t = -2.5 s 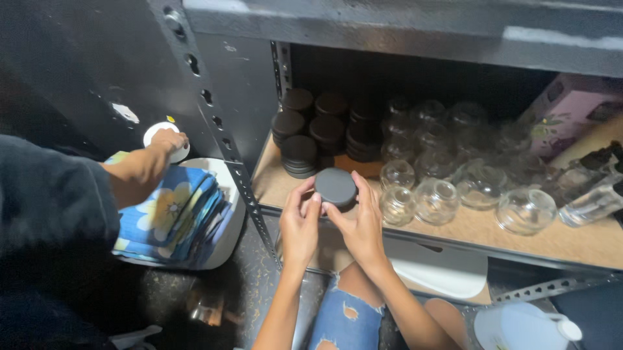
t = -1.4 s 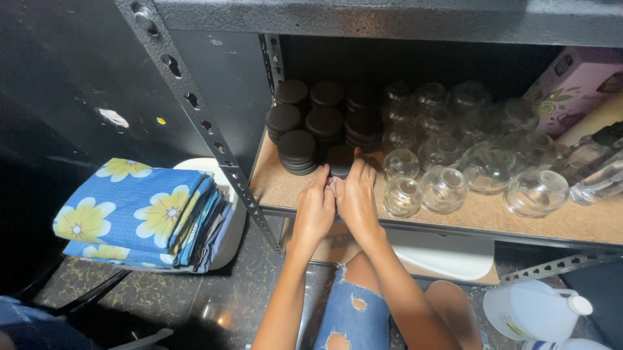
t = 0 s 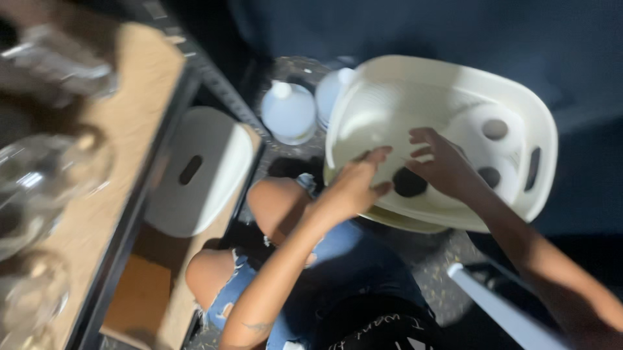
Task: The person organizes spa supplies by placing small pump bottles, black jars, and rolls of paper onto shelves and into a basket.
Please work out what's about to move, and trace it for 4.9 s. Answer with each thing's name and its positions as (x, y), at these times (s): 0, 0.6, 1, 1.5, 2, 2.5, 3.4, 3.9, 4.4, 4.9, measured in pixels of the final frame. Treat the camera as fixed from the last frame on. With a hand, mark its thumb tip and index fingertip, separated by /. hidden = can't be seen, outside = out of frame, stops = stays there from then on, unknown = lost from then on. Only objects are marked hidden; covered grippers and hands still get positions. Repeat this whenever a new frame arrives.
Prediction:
round black disc: (410, 181) (411, 185) (400, 183) (393, 144) (208, 272) outside outside outside outside outside
left hand: (389, 186)/(390, 151) (401, 176)/(394, 183) (392, 178)/(387, 183) (383, 134)/(380, 126) (177, 307)/(161, 265) outside outside outside outside outside
right hand: (406, 163)/(413, 130) (403, 175)/(409, 165) (397, 186)/(405, 166) (391, 173)/(390, 131) (261, 269)/(216, 206) outside outside outside outside outside

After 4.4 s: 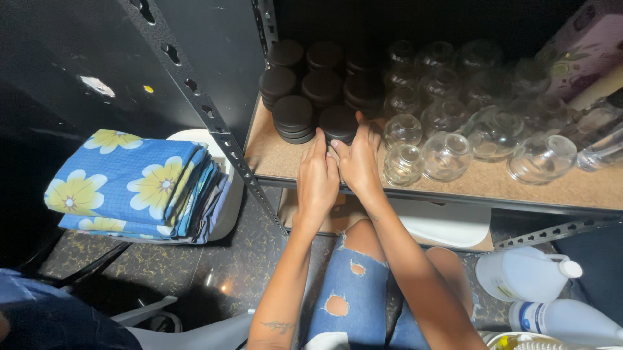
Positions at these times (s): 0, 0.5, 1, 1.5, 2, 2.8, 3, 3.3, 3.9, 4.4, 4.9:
round black disc: outside outside outside outside outside outside outside (578, 291) (355, 128) (339, 107) (339, 107)
left hand: (328, 154)/(319, 128) (353, 195)/(349, 161) (555, 334)/(573, 314) outside outside outside outside (546, 318)/(564, 262) (350, 153)/(323, 116) (334, 130)/(314, 107) (337, 125)/(316, 107)
right hand: (334, 143)/(359, 113) (370, 205)/(384, 169) outside/(593, 343) outside outside outside outside (541, 332)/(558, 277) (353, 153)/(381, 112) (347, 124)/(366, 98) (347, 121)/(365, 100)

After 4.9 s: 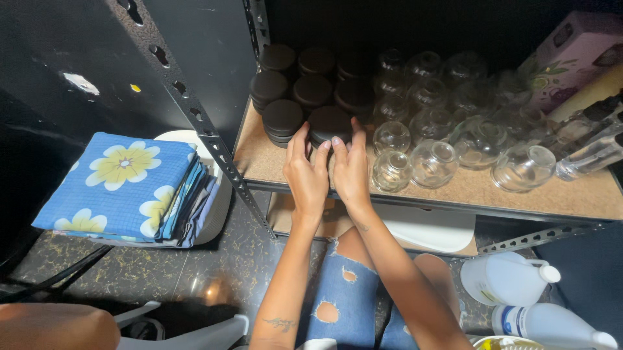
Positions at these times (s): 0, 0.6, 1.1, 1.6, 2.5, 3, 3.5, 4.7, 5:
left hand: (326, 142)/(306, 123) (320, 147)/(304, 125) (295, 145)/(257, 120) (296, 138)/(255, 114) (300, 139)/(257, 112) (364, 211)/(347, 188) outside/(586, 334) outside outside
right hand: (337, 137)/(355, 116) (335, 135)/(354, 115) (326, 145)/(356, 116) (325, 144)/(354, 117) (322, 147)/(355, 115) (393, 230)/(415, 197) outside/(602, 348) outside outside

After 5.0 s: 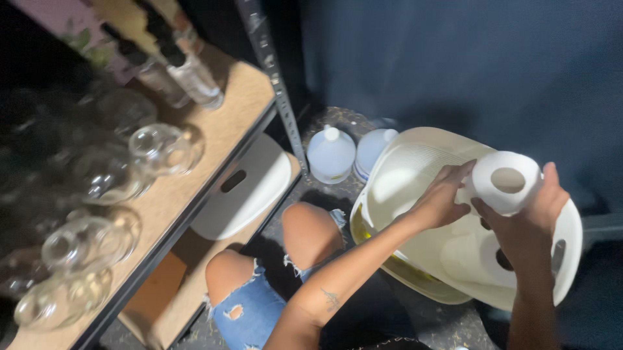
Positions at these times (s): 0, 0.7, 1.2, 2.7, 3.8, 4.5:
white toilet paper roll: (506, 183) (413, 192) (445, 200) (147, 327) (146, 329) (146, 334)
left hand: (467, 210)/(476, 161) (411, 222)/(405, 169) (441, 234)/(429, 168) (165, 334)/(123, 342) (155, 349)/outside (184, 307)/(161, 297)
right hand: (474, 208)/(550, 166) (401, 209)/(452, 163) (423, 224)/(483, 178) (167, 334)/(156, 297) (162, 342)/(152, 313) (190, 302)/(184, 263)

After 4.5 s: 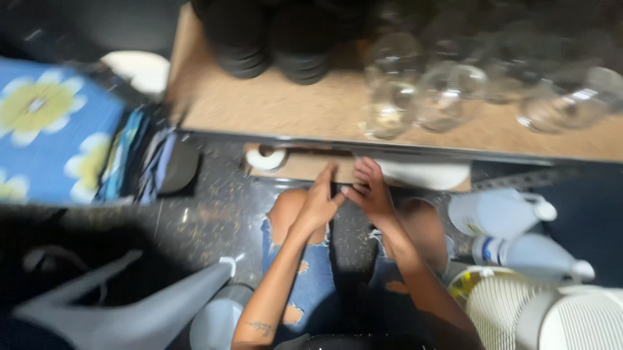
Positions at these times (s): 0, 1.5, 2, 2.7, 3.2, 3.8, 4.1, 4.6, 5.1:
white toilet paper roll: hidden outside outside (376, 170) (307, 159) (303, 159) (304, 159) (292, 164) (292, 164)
left hand: (347, 191)/(334, 163) outside outside (378, 190)/(355, 146) (312, 179)/(287, 152) (308, 176)/(283, 149) (309, 176)/(283, 147) (335, 179)/(313, 154) (540, 282)/(556, 235)
right hand: (343, 189)/(366, 160) outside (617, 323)/outside (370, 190)/(395, 151) (307, 177)/(317, 142) (310, 175)/(311, 152) (309, 175)/(311, 153) (348, 178)/(358, 160) (517, 273)/(543, 254)

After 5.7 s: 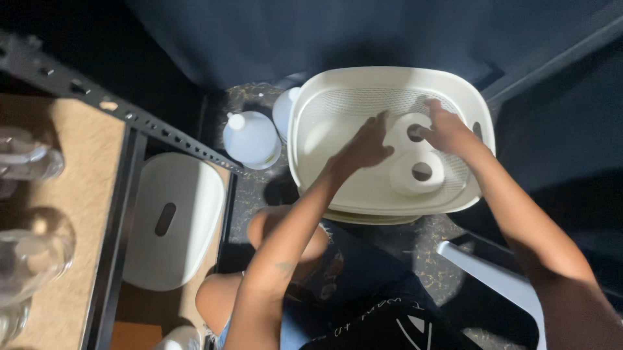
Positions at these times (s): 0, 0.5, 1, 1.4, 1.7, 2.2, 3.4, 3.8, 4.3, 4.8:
white toilet paper roll: (413, 132) (405, 126) (342, 110) (209, 214) (145, 315) outside outside outside outside hidden
left hand: (393, 148)/(388, 109) (394, 137)/(385, 126) (331, 150)/(322, 100) (226, 248)/(166, 214) (175, 334)/(110, 331) outside outside outside (280, 273)/(240, 224) (394, 186)/(401, 160)
right hand: (421, 130)/(428, 101) (411, 123)/(416, 106) (347, 127)/(356, 90) (254, 232)/(223, 177) (186, 309)/(149, 270) outside outside outside (298, 242)/(283, 190) (425, 168)/(424, 137)

